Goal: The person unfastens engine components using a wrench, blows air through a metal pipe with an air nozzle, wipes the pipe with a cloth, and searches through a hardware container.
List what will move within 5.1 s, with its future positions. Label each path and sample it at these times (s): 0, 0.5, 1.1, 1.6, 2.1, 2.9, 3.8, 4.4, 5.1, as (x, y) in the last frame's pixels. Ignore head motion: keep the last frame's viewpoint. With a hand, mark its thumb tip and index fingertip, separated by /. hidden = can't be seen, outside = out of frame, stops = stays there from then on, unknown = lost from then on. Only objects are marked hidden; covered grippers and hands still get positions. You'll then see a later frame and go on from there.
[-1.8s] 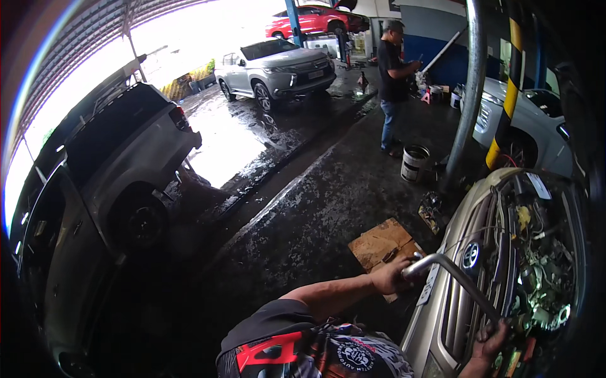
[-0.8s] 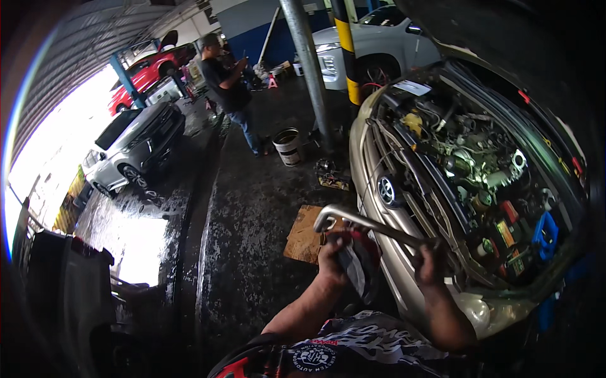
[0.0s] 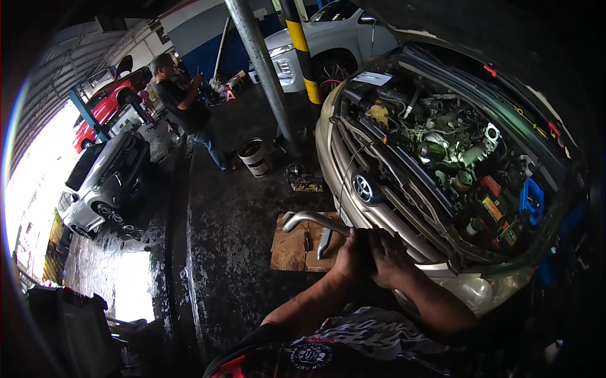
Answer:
bent metal pipe: (327, 222) (332, 218) (325, 192) (310, 187) (241, 172) (235, 160) (259, 145) (302, 155) (302, 208)
red and grey cloth: (371, 251) (371, 266) (404, 246) (378, 233) (320, 184) (290, 196) (297, 197) (310, 185) (347, 197)
left hand: (357, 231)/(377, 232) (335, 204)/(342, 212) (342, 190)/(346, 200) (331, 197)/(339, 203) (251, 164)/(255, 170) (250, 160)/(254, 164) (260, 144)/(270, 148) (296, 185)/(309, 179) (297, 212)/(303, 208)
right hand: (370, 267)/(371, 234) (370, 265)/(381, 255) (400, 239)/(399, 231) (376, 214)/(364, 221) (305, 159)/(300, 164) (282, 169)/(278, 177) (279, 201)/(289, 192) (295, 165)/(302, 155) (335, 171)/(334, 174)

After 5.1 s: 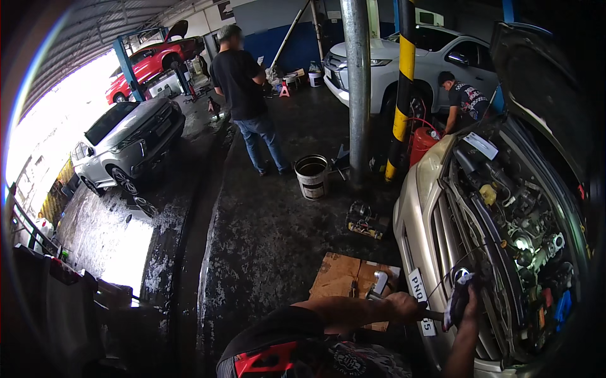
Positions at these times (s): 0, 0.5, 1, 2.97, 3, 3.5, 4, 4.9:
bent metal pipe: (424, 313) (412, 328) (477, 308) hidden hidden hidden hidden hidden
red and grey cloth: (459, 301) (452, 317) (510, 304) (513, 311) stops
left hand: (420, 318)/(422, 310) (399, 328)/(403, 321) (470, 338)/(468, 333) unknown
right hand: (475, 284)/(465, 281) (475, 312)/(472, 309) (510, 334)/(525, 312) unknown

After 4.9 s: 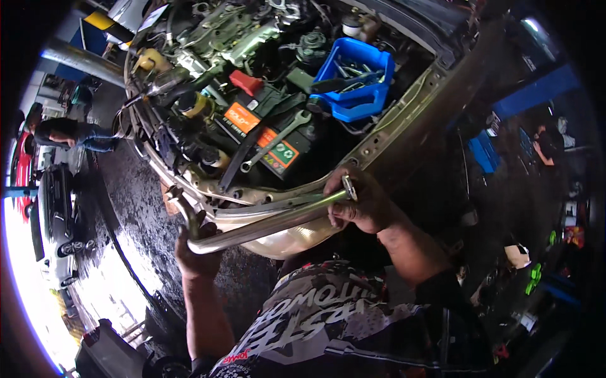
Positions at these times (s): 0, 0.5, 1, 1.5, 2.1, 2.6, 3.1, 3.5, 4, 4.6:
bent metal pipe: (256, 230) (285, 123) (318, 157) (312, 84) (316, 46) (311, 49) (319, 42) (328, 31) (274, 101) (214, 208)
work lamp with clear cover: (163, 83) (163, 83) (168, 86) (185, 68) (197, 85) (195, 84) stops
left hand: (178, 226)/(203, 211) (156, 134)/(147, 128) (144, 102)/(142, 92) (149, 83)/(153, 71) (162, 90)/(167, 78) (155, 97)/(163, 85) (160, 105)/(163, 90) (156, 106)/(155, 86) (204, 145)/(207, 126) (235, 205)/(234, 187)
right hand: (333, 209)/(333, 193) (434, 116)/(397, 107) (464, 144)/(446, 140) (439, 115)/(418, 106) (433, 99)/(412, 87) (431, 99)/(417, 89) (436, 100)/(414, 91) (437, 97)/(417, 87) (390, 113)/(382, 105) (363, 164)/(333, 111)

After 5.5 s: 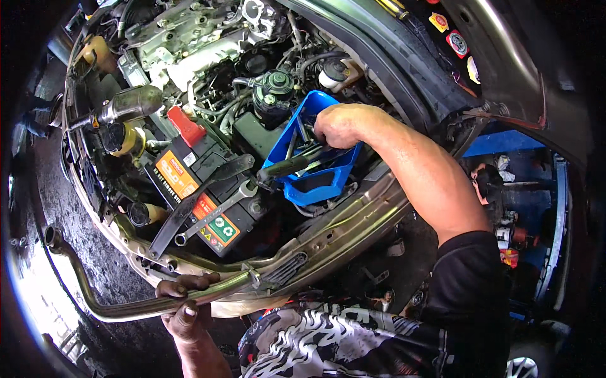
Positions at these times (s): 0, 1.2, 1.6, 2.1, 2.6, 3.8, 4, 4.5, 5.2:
bent metal pipe: (137, 310) (136, 290) (135, 294) (137, 292) (140, 297) (211, 225) (216, 222) (219, 225) (228, 213)
black-handled ratchet wrench: (294, 164) (294, 164) (294, 164) (294, 164) (294, 164) (294, 164) (294, 164) (294, 164) (303, 119)
left hand: (192, 312)/(180, 289) (195, 295)/(183, 272) (191, 300)/(179, 276) (193, 299)/(180, 276) (196, 304)/(182, 279) (173, 260)/(173, 244) (176, 256)/(175, 242) (181, 262)/(172, 238) (220, 231)/(200, 208)
right hand: (339, 138)/(325, 142) (324, 128)/(321, 126) (322, 126)/(313, 118) (320, 133)/(314, 133) (317, 143)/(314, 143) (344, 107)/(341, 107) (347, 106)/(349, 104) (345, 108)/(341, 109) (323, 141)/(329, 136)

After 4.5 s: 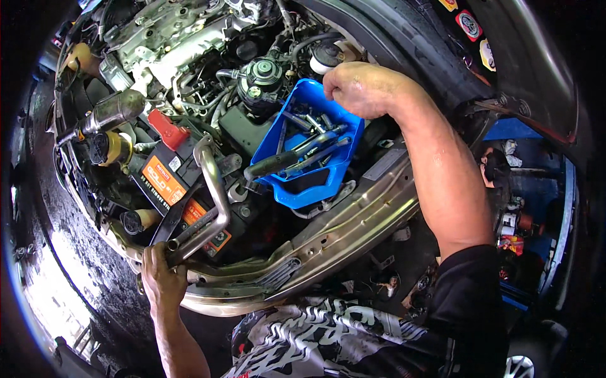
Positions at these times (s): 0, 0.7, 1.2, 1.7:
bent metal pipe: (210, 230) (209, 229) (176, 254) (176, 254)
black-handled ratchet wrench: (284, 159) (289, 115) (247, 90) (130, 293)
left hand: (176, 267)/(165, 245) (207, 242)/(184, 220) (277, 157)/(273, 141) (196, 283)/(186, 273)
right hand: (340, 97)/(335, 98) (315, 137)/(323, 130) (292, 84)/(278, 94) (338, 149)/(332, 156)

